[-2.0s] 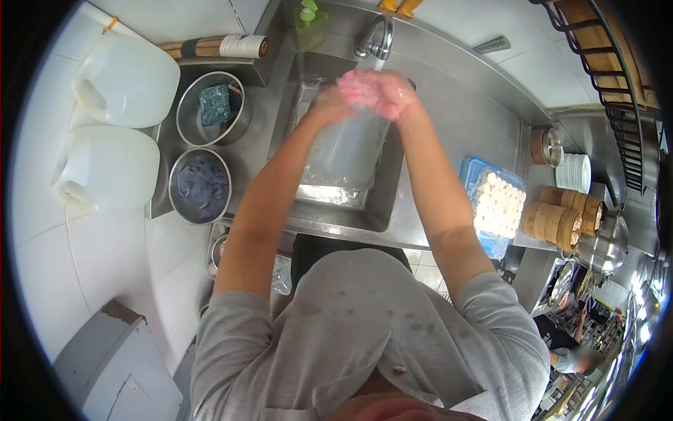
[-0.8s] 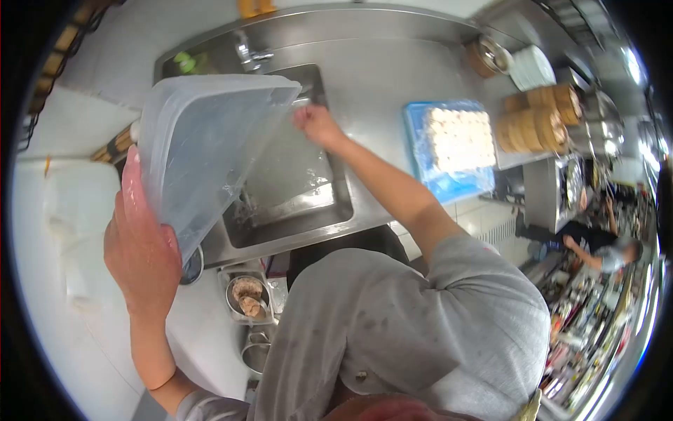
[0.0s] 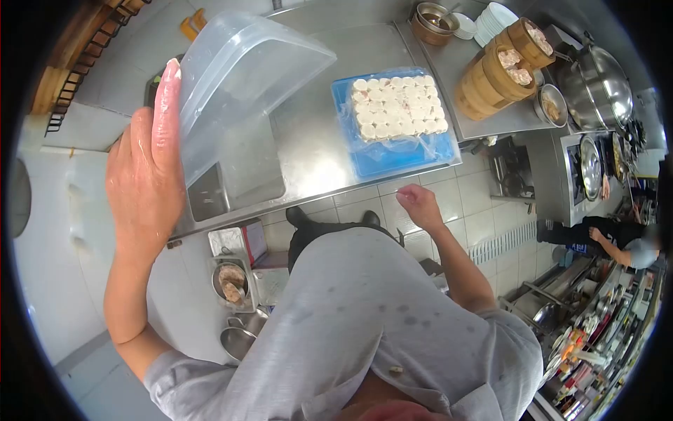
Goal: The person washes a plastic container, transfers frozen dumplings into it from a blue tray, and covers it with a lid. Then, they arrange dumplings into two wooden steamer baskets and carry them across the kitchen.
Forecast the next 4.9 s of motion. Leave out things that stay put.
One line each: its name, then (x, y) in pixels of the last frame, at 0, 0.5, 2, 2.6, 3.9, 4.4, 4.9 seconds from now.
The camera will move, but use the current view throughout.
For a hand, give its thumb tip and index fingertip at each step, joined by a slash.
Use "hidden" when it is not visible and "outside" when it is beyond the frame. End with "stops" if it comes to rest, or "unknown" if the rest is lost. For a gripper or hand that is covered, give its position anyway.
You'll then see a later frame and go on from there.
clear plastic container: (244, 89) (245, 135) (279, 156) (300, 142) stops
left hand: (148, 149)/(169, 69) (181, 138)/(171, 99) (227, 162)/(227, 144) (262, 125)/(257, 116) (378, 112)/(378, 108) (371, 122)/(375, 118) (367, 128)/(374, 116)
right hand: (399, 196)/(401, 192) (420, 165)/(413, 173) (427, 167)/(427, 170) (447, 113)/(452, 115) (437, 104)/(436, 118) (436, 105)/(426, 104) (442, 123)/(431, 113)

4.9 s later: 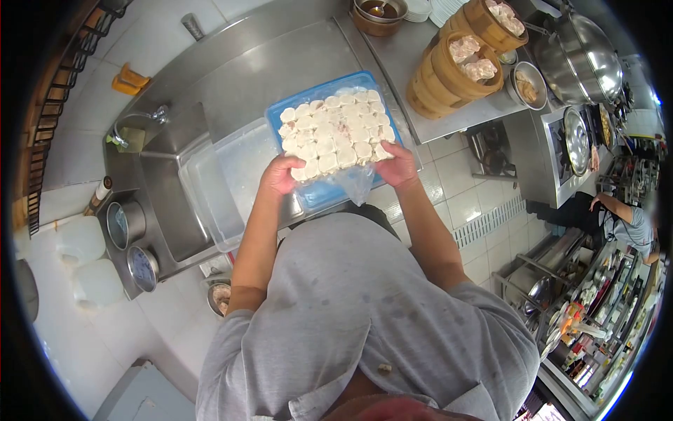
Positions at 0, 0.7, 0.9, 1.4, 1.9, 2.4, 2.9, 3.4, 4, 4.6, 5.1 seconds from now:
clear plastic sheet: (341, 147) (330, 152) (326, 152) stops
left hand: (302, 163)/(311, 143) (275, 160)/(263, 139) (268, 169)/(257, 150) (263, 173)/(252, 153) (259, 177)/(249, 157) (255, 183)/(243, 163) (249, 184)/(239, 167) (245, 186)/(237, 169) (247, 187)/(239, 170) (239, 187)/(231, 170) (298, 168)/(293, 154)
right hand: (384, 142)/(373, 128) (376, 129)/(371, 119) (372, 130)/(365, 121) (371, 133)/(366, 125) (366, 128)/(368, 124) (368, 121)/(370, 118) (366, 124)/(366, 124) (377, 118)/(376, 117) (370, 129)/(370, 123) (436, 165)/(439, 166) (446, 218)/(448, 216)

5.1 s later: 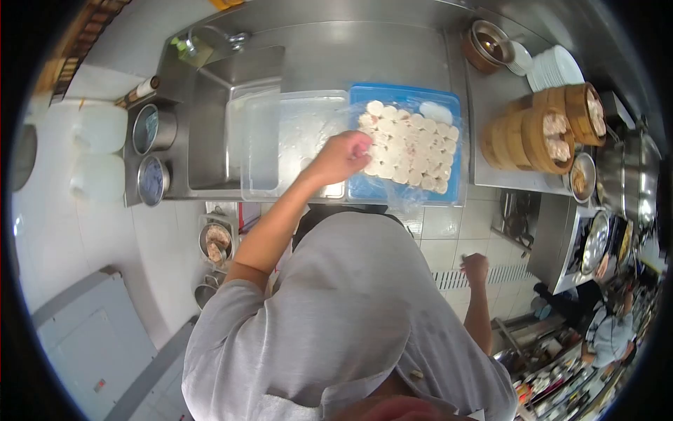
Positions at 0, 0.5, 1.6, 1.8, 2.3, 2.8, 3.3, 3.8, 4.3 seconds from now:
clear plastic sheet: (397, 156) (397, 156) (406, 173) (404, 171) (403, 160) (400, 155) (403, 151) (396, 143) (396, 143)
clump of frozen dumplings: hidden hidden hidden hidden hidden (362, 137) (350, 146) (327, 136) (390, 146)
left hand: (367, 157)/(368, 142) (363, 137)/(358, 123) (380, 150)/(389, 132) (377, 144)/(388, 131) (371, 138)/(384, 119) (361, 145)/(362, 121) (346, 152)/(342, 126) (317, 138)/(315, 112) (371, 129)/(382, 117)
right hand: (461, 259)/(463, 258) (452, 163)/(462, 158) (454, 153)/(448, 153) (451, 148)/(440, 147) (455, 142)/(442, 135) (450, 137)/(453, 133) (445, 138)/(451, 135) (408, 150)/(425, 131) (405, 176)/(403, 152)

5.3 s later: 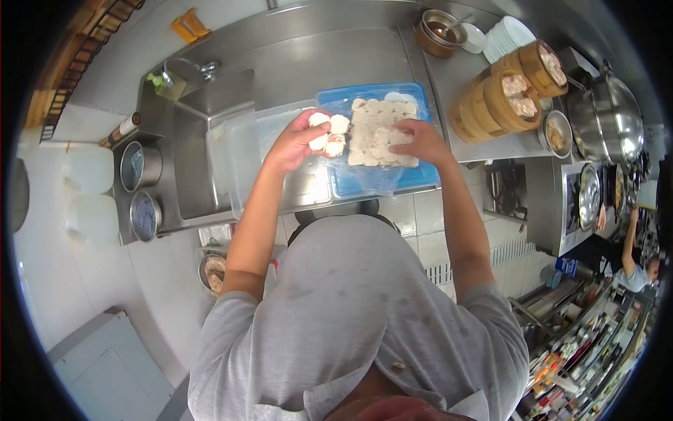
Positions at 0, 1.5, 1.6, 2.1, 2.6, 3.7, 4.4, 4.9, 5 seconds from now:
clump of frozen dumplings: (328, 135) (229, 202) (217, 210) (198, 222) (220, 216) (231, 212) (208, 211) (222, 212) (226, 210)
frozen dumpling: hidden (285, 138) (277, 136) (232, 131) (245, 188) hidden (245, 209) stops
frozen dumpling: hidden hidden hidden hidden hidden (246, 216) (261, 196) (252, 207) (237, 217)
left hand: (329, 126)/(331, 117) (226, 201)/(223, 180) (213, 210)/(210, 189) (193, 221)/(193, 204) (214, 211)/(221, 200) (236, 218)/(229, 196) (215, 225)/(212, 193) (226, 224)/(224, 194) (231, 223)/(228, 191)
right hand: (393, 150)/(398, 129) (280, 145)/(279, 128) (269, 145)/(269, 130) (226, 134)/(230, 126) (244, 191)/(245, 183) (246, 230)/(235, 207) (264, 206)/(258, 189) (259, 216)/(249, 197) (244, 222)/(233, 200)

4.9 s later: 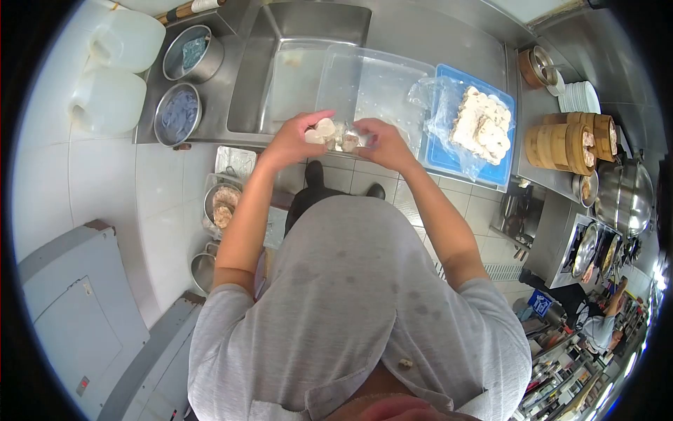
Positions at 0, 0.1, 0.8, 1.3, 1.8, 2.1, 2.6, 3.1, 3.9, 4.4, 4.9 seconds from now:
clump of frozen dumplings: (321, 132) (331, 131) (383, 142) (373, 137) (373, 141) hidden hidden hidden hidden hidden hidden
clump of frozen dumplings: (492, 133) (492, 133) (492, 133) (492, 133) (492, 133) (492, 133) (495, 140) (492, 139) (504, 134) (452, 129) (406, 121)
left hand: (323, 148)/(331, 114) (332, 148)/(340, 111) (374, 143)/(378, 136) (372, 144)/(372, 131) (368, 145)/(372, 133) (452, 138)/(456, 117) (484, 142)/(490, 121) (483, 149)/(483, 132) (507, 143)/(515, 128) (452, 139)/(452, 126) (414, 132)/(413, 117)
right hand: (356, 153)/(352, 129) (357, 152)/(353, 123) (400, 148)/(388, 134) (388, 151)/(389, 137) (382, 165)/(388, 143) (482, 154)/(499, 145) (497, 155)/(510, 151) (496, 148)/(503, 139) (517, 131)/(503, 131) (467, 141)/(462, 125) (458, 133)/(447, 120)

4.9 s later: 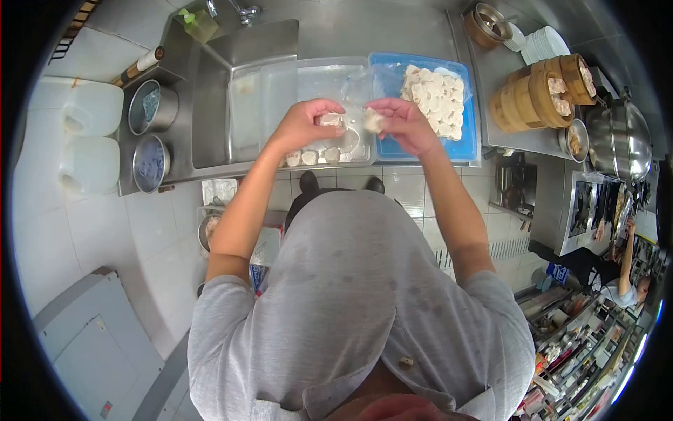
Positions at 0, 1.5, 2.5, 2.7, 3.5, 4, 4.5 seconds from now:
frozen dumpling: (373, 122) (362, 154) stops
small clump of frozen dumplings: hidden (425, 102) (440, 102) (414, 81) (387, 112) (331, 117) (297, 120)
left hand: (340, 132)/(338, 116) (417, 109)/(417, 91) (439, 91)/(438, 88) (424, 76)/(419, 71) (378, 125)/(385, 106) (317, 127)/(329, 109) (285, 136)/(289, 115)
right hand: (380, 120)/(369, 110) (430, 120)/(440, 95) (462, 107)/(462, 98) (465, 110)/(466, 104) (395, 126)/(394, 106) (351, 114)/(336, 111) (302, 137)/(300, 112)

